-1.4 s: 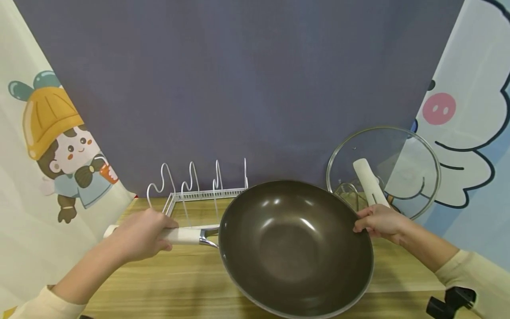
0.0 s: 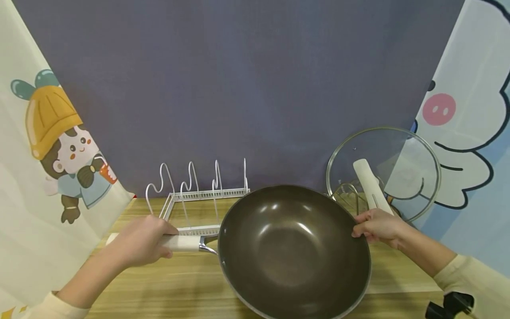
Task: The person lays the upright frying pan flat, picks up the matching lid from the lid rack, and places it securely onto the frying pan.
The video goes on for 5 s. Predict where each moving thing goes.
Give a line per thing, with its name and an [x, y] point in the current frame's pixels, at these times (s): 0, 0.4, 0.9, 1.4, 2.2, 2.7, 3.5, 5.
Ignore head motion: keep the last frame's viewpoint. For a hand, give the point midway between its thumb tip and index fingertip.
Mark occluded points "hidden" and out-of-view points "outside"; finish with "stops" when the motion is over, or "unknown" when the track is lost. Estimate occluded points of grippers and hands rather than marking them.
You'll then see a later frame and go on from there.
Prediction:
dark frying pan with white handle: [294, 253] [295, 253] [293, 253] [291, 256] [291, 257] [293, 257] [294, 258] [290, 263]
left hand: [173, 254] [175, 254] [176, 255] [178, 257] [178, 259] [179, 261] [180, 263] [175, 273]
right hand: [359, 229] [359, 231] [357, 232] [356, 232] [355, 235] [355, 236] [355, 237] [351, 247]

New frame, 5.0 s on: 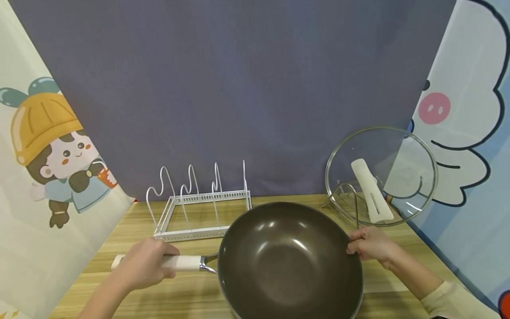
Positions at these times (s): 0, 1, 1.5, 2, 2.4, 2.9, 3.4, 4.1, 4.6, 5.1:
right hand: [351, 247] [349, 251] [347, 253] [348, 252] [347, 252] [348, 252] [347, 252] stops

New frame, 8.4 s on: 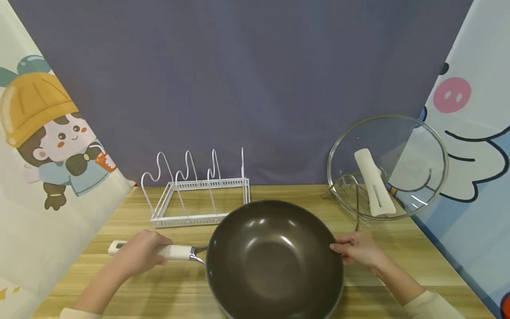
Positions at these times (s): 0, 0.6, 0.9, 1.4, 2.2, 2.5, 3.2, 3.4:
left hand: [168, 263] [167, 265] [168, 263] [168, 262] [193, 217] [205, 205] [245, 155] [255, 144]

